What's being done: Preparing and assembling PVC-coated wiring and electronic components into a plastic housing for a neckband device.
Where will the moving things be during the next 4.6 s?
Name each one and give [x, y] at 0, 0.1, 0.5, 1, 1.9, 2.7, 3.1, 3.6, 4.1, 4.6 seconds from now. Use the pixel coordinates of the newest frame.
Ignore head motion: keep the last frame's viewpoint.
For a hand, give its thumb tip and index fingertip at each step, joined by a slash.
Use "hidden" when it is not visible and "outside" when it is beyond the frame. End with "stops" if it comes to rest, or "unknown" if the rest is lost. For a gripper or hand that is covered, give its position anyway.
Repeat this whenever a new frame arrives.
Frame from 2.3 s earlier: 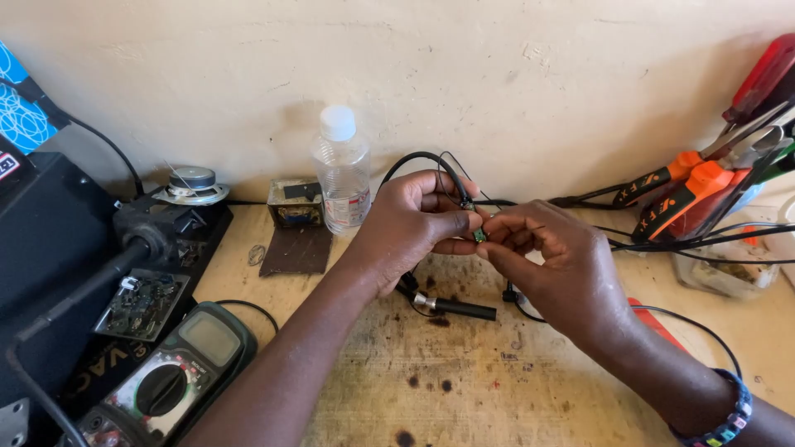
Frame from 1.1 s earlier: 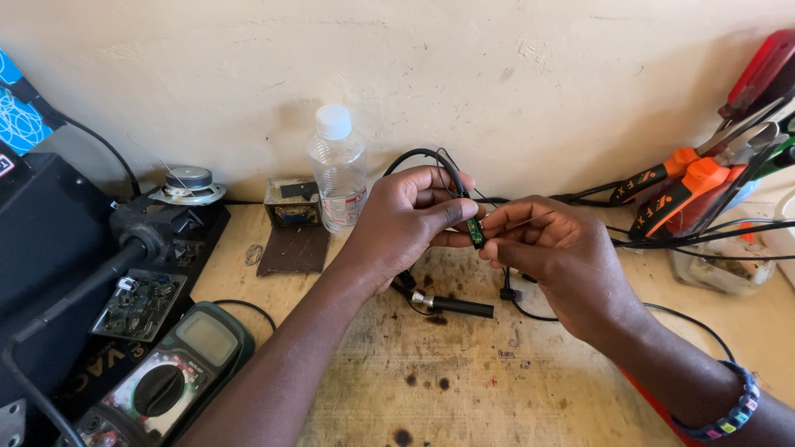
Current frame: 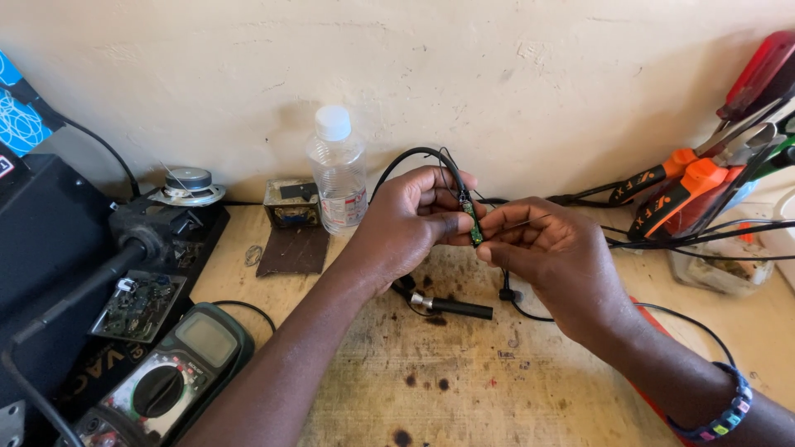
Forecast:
black neckband cable with green circuit board: [470, 211] [469, 211] [468, 208] [468, 209] [471, 217] [470, 213] [459, 227] [472, 236] [470, 239] [473, 244]
thin metal needle tool: hidden hidden [518, 227] [516, 226] [517, 229] [516, 233] [507, 233] [516, 201] hidden hidden
left hand: [466, 219]/[478, 189] [467, 220]/[478, 191] [468, 214]/[477, 191] [467, 215]/[477, 190] [463, 222]/[480, 193] [478, 229]/[487, 202] [462, 244]/[463, 217] [476, 252]/[479, 223] [478, 257]/[480, 232] [478, 265]/[485, 239]
right hand: [479, 252]/[483, 229] [480, 252]/[484, 229] [484, 243]/[485, 230] [487, 237]/[484, 232] [494, 241]/[485, 248] [488, 245]/[488, 247] [493, 247]/[483, 236] [496, 233]/[488, 226] [489, 237]/[473, 234] [500, 231]/[483, 232]

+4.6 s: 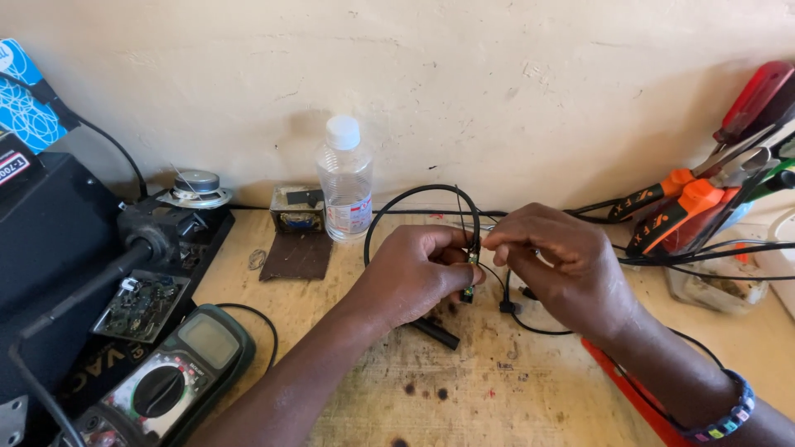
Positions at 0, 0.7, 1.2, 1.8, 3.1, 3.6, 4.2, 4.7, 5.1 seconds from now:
black neckband cable with green circuit board: [473, 255] [475, 257] [473, 259] [473, 260] [472, 260] [471, 265] [475, 274] [469, 282] [466, 284]
left hand: [478, 275]/[485, 249] [477, 278]/[483, 255] [479, 277]/[483, 279] [480, 280]/[488, 274] [478, 278]/[481, 274] [476, 284]/[485, 262] [482, 296]/[491, 270] [464, 301]/[458, 263] [460, 302]/[458, 268]
right hand: [500, 242]/[484, 242] [506, 239]/[500, 226] [497, 248]/[495, 235] [490, 247]/[490, 239] [511, 247]/[491, 250] [482, 253]/[476, 257] [476, 270]/[487, 261] [471, 272]/[465, 269] [483, 273]/[478, 283]

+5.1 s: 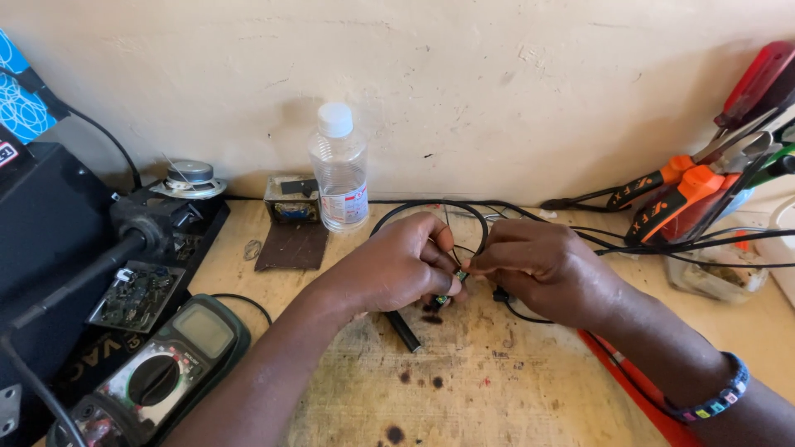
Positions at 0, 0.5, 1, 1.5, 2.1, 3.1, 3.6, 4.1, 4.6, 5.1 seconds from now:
black neckband cable with green circuit board: [461, 273] [460, 269] [459, 270] [461, 269] [463, 271] [464, 255] [466, 264] [460, 256] stops
left hand: [455, 291]/[453, 257] [452, 283]/[449, 246] [457, 291]/[462, 264] [464, 290]/[464, 262] [463, 294]/[466, 255] [449, 264]/[467, 260] [457, 276]/[470, 270] [449, 264]/[468, 259] stops
right hand: [478, 262]/[473, 272] [472, 258]/[479, 278] [470, 259]/[473, 277] [473, 260]/[465, 256] [473, 270]/[465, 231] [508, 251]/[519, 208] [473, 233]/[439, 216] [474, 267]/[479, 272] [478, 273]/[481, 277] [475, 266]/[463, 259]

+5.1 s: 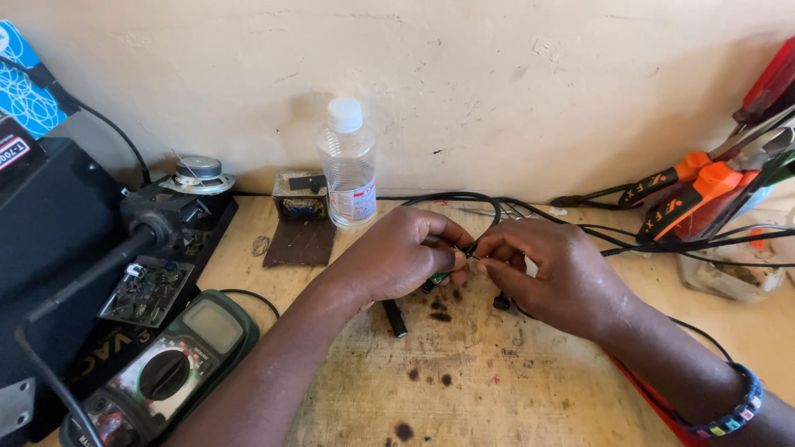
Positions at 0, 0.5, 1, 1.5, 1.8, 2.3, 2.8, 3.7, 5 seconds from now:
black neckband cable with green circuit board: [470, 251] [469, 253] [471, 258] [445, 279] [471, 250] [470, 252] [471, 251] [474, 253] [468, 260]
left hand: [463, 259]/[480, 254] [466, 260]/[479, 254] [469, 268]/[479, 259] [467, 265]/[482, 257] [459, 259]/[477, 254] [467, 258]/[480, 252] [461, 259]/[479, 251] [464, 265]/[483, 254] [471, 273]/[486, 254]
right hand: [485, 264]/[473, 257] [478, 252]/[470, 245] [470, 265]/[476, 258] [472, 254]/[470, 250] [484, 256]/[477, 248] [484, 262]/[472, 257] [476, 263]/[472, 256] stops

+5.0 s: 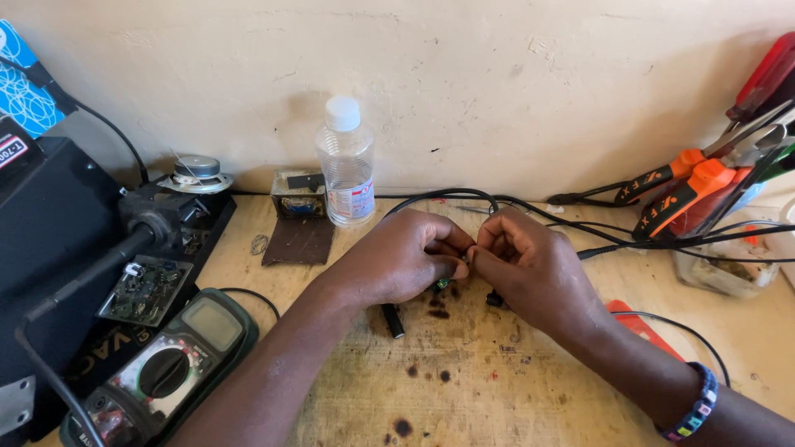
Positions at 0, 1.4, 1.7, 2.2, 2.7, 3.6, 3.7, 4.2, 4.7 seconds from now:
right hand: [468, 257]/[481, 255] [484, 259]/[475, 248] [488, 260]/[479, 245] [487, 253]/[476, 247] [499, 240]/[486, 235] [502, 249]/[520, 248] [505, 248]/[522, 254] [522, 258]/[512, 253] [516, 268]/[520, 255]

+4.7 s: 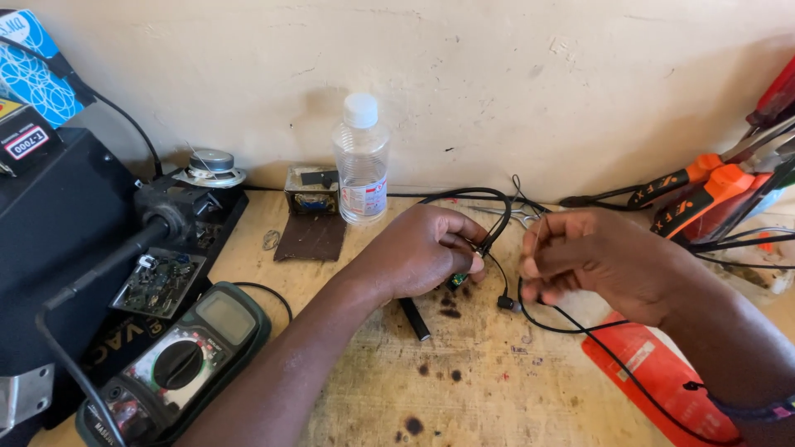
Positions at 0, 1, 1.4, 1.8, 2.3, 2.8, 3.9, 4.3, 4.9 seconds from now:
right hand: [528, 269]/[532, 256] [505, 241]/[510, 231] [501, 240]/[506, 235] [514, 239]/[519, 233] [505, 243]/[512, 237] stops

